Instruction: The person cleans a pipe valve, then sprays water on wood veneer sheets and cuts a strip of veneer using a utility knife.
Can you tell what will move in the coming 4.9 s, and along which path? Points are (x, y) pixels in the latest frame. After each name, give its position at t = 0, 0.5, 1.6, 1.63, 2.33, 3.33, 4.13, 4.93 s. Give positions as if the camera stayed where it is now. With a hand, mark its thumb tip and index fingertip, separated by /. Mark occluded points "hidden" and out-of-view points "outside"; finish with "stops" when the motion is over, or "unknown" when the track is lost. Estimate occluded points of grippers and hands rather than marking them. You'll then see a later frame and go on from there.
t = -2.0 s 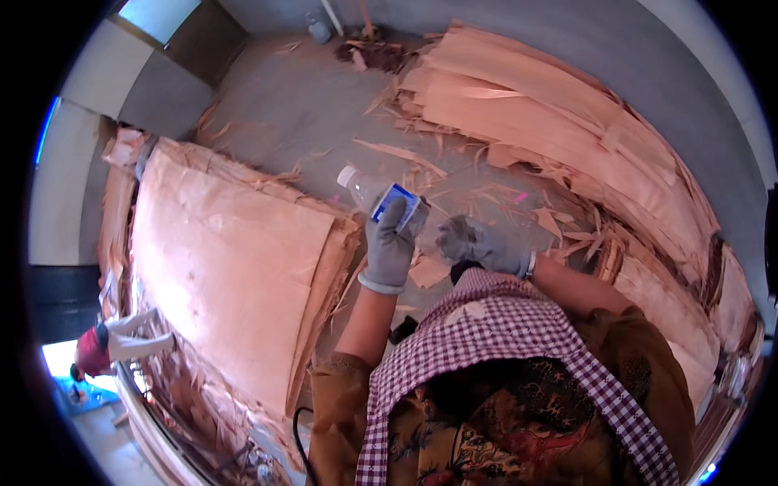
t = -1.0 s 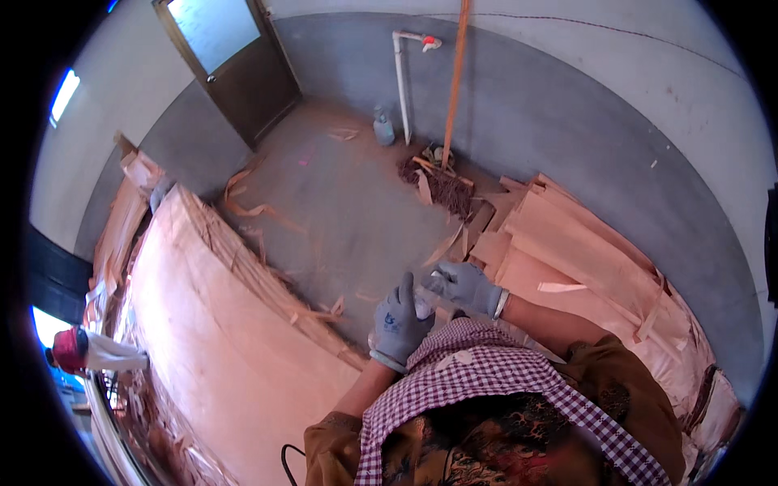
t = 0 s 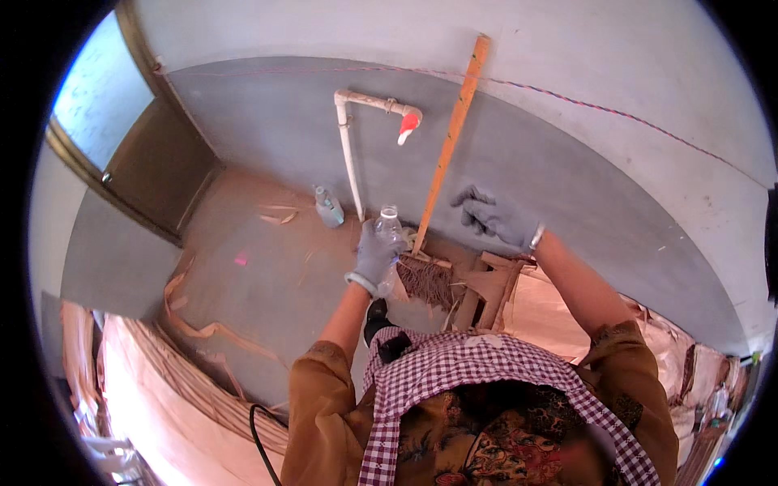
clear plastic bottle with blue label: (387, 243) (395, 182) (403, 170) (402, 170) (407, 170) stops
left hand: (399, 242)/(380, 223) (406, 189)/(391, 174) (413, 178)/(399, 158) stops
right hand: (464, 203)/(455, 208) (402, 139)/(418, 135) (416, 126)/(421, 129) (416, 126)/(421, 129) (415, 120)/(422, 133) (418, 130)/(429, 129) stops

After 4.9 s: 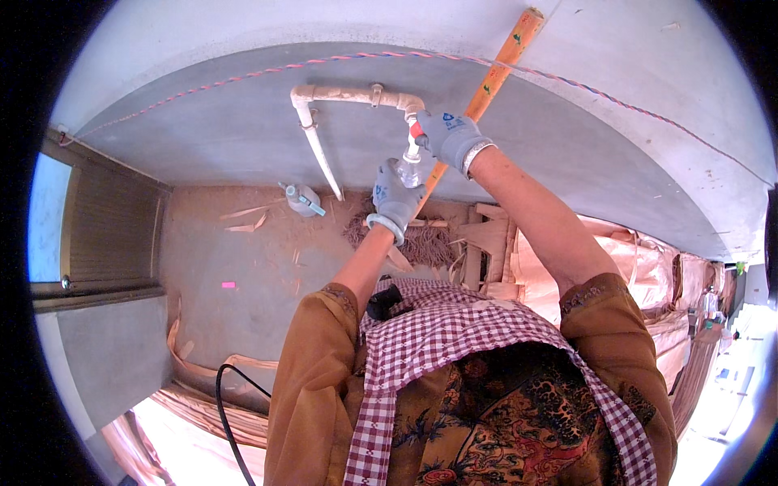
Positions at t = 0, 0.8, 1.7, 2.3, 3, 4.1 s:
clear plastic bottle with blue label: (408, 177) (408, 177) (407, 176) (409, 176) (454, 293) (580, 404)
red tap handle: (417, 130) (418, 128) (416, 126) (421, 128) (437, 146) hidden
left hand: (418, 188)/(399, 168) (417, 188)/(398, 167) (420, 187)/(398, 166) (418, 188)/(398, 165) (479, 287)/(479, 246) (573, 415)/(591, 402)
right hand: (418, 139)/(427, 128) (416, 139)/(425, 128) (412, 140)/(421, 135) (414, 138)/(422, 135) (486, 254)/(488, 240) (596, 413)/(600, 406)

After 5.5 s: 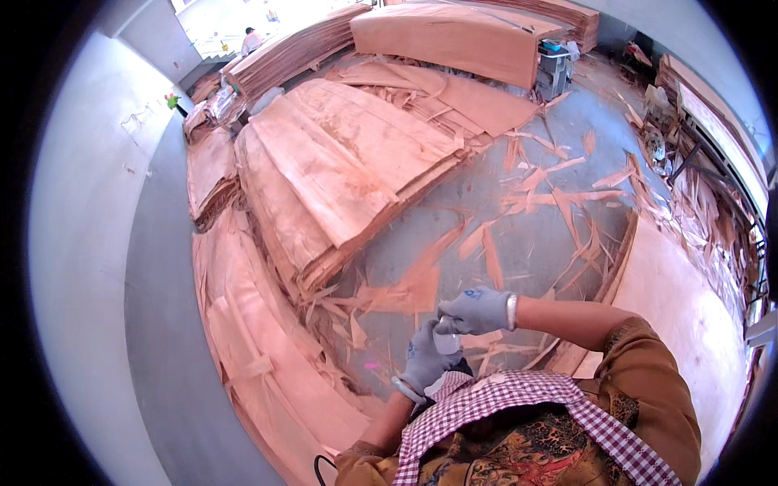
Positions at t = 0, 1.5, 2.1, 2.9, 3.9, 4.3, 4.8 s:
clear plastic bottle with blue label: (446, 341) (439, 62) (463, 94) (418, 29) (486, 128) (475, 120) (462, 116)
white bottle cap: hidden hidden (442, 94) (405, 22) (478, 132) (464, 123) (447, 119)
wide veneer sheet: (383, 134) (383, 134) (383, 134) (383, 134) (406, 133) (399, 127) (377, 119)
left hand: (462, 349)/(447, 322) (423, 104)/(425, 109) (449, 92)/(452, 96) (427, 116)/(428, 119) (451, 141)/(447, 143) (422, 135)/(421, 134) (377, 143)/(375, 142)
right hand: (444, 329)/(451, 318) (436, 62)/(436, 67) (461, 91)/(461, 98) (413, 30)/(416, 32) (484, 124)/(486, 133) (473, 116)/(475, 125) (460, 115)/(465, 118)

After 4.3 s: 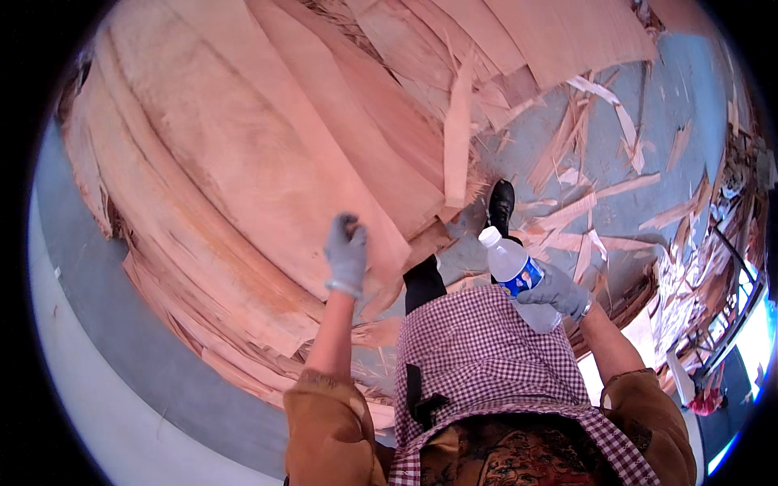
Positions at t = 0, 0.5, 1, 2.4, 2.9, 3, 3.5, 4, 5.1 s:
clear plastic bottle with blue label: (521, 279) (493, 229) hidden (369, 329) (200, 214) hidden hidden hidden (176, 8)
white bottle cap: (490, 237) (441, 203) hidden (294, 279) (125, 160) hidden hidden hidden hidden
wide veneer sheet: (286, 152) (223, 180) (151, 215) (126, 185) stops
left hand: (359, 229)/(354, 220) (267, 322)/(261, 316) (242, 363)/(234, 357) (318, 337)/(325, 315) (177, 147)/(222, 126) unknown
right hand: (519, 300)/(515, 273) (488, 256)/(500, 222) unknown

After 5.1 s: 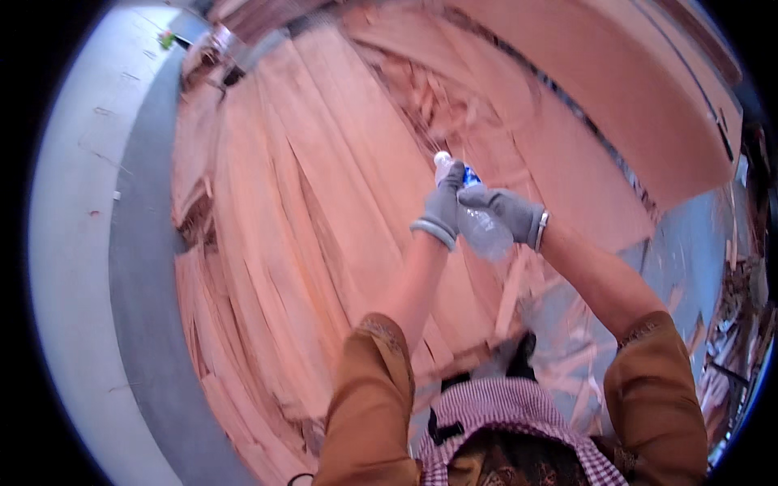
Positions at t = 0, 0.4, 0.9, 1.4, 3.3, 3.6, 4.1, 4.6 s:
clear plastic bottle with blue label: (473, 207) (523, 339) (533, 363) (535, 363) (516, 363) (517, 355) (517, 350) (507, 358)
white bottle cap: (442, 159) (511, 303) (532, 334) (530, 333) (518, 337) (520, 328) (519, 324) (505, 331)
wide veneer sheet with wavy edge: (383, 182) (383, 182) (427, 254) (393, 240) (459, 258) (459, 258) hidden hidden
narrow pointed veneer strip: (511, 292) (511, 292) (511, 292) (449, 312) (482, 263) (482, 263) hidden hidden
reddish veneer sheet: hidden (475, 270) (475, 270) (475, 270) (475, 270) (480, 253) (443, 268) (388, 259)
left hand: (458, 170)/(471, 179) (486, 334)/(485, 345) (492, 324)/(482, 315) (424, 345)/(421, 341) (499, 306)/(498, 281) (493, 308)/(494, 289) (427, 322)/(423, 318) (351, 360)/(354, 361)
right hand: (470, 200)/(463, 207) (525, 350)/(521, 348) (535, 376)/(530, 371) (537, 378)/(534, 369) (518, 369)/(514, 366) (518, 364)/(514, 358) (519, 360)/(515, 356) (512, 366)/(507, 363)

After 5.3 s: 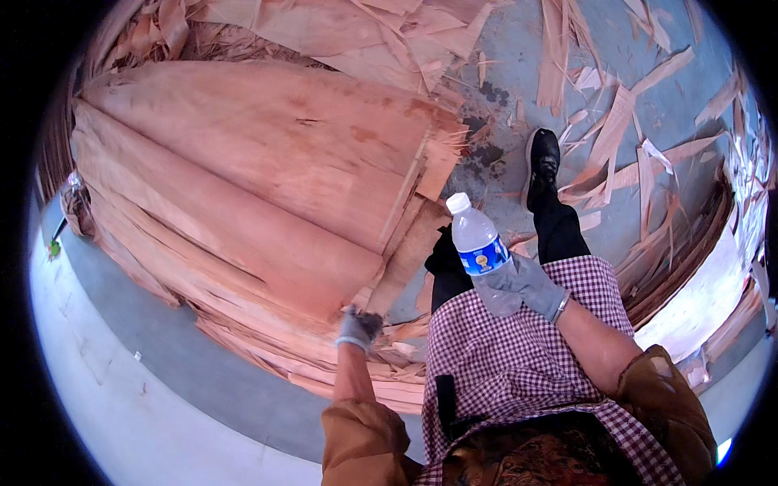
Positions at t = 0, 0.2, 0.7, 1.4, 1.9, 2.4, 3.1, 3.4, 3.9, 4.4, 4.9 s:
clear plastic bottle with blue label: (483, 255) (492, 247) (480, 259) (480, 280) (483, 278) (484, 274) (483, 273) (482, 272) (479, 272) stops
white bottle cap: (458, 203) (472, 187) (446, 227) (449, 266) (458, 238) (460, 239) (455, 239) (454, 239) (450, 240) (446, 242) (444, 243)
dark-streaked reddish veneer sheet: (286, 146) (286, 146) (301, 131) (233, 234) (233, 221) (254, 204) (243, 154) stops
thin reddish veneer piece: hidden hidden hidden hidden hidden hidden (318, 143) (283, 184) (283, 149) (283, 149) hidden
smooth pale veneer sheet: hidden hidden hidden hidden hidden hidden hidden (327, 149) (318, 137) (298, 176) (296, 164)
left hand: (358, 306)/(364, 314) (418, 268)/(408, 265) (404, 183)/(377, 146) (307, 333)/(307, 332) (321, 314)/(322, 312) (295, 282)/(292, 285) (355, 170)/(366, 150) (342, 234)/(347, 201) (360, 177)/(370, 136) (335, 221)/(342, 199) (369, 183)/(371, 125)
right hand: (492, 281)/(488, 264) (502, 267)/(492, 255) (494, 286)/(487, 261) (488, 308)/(484, 272) stops

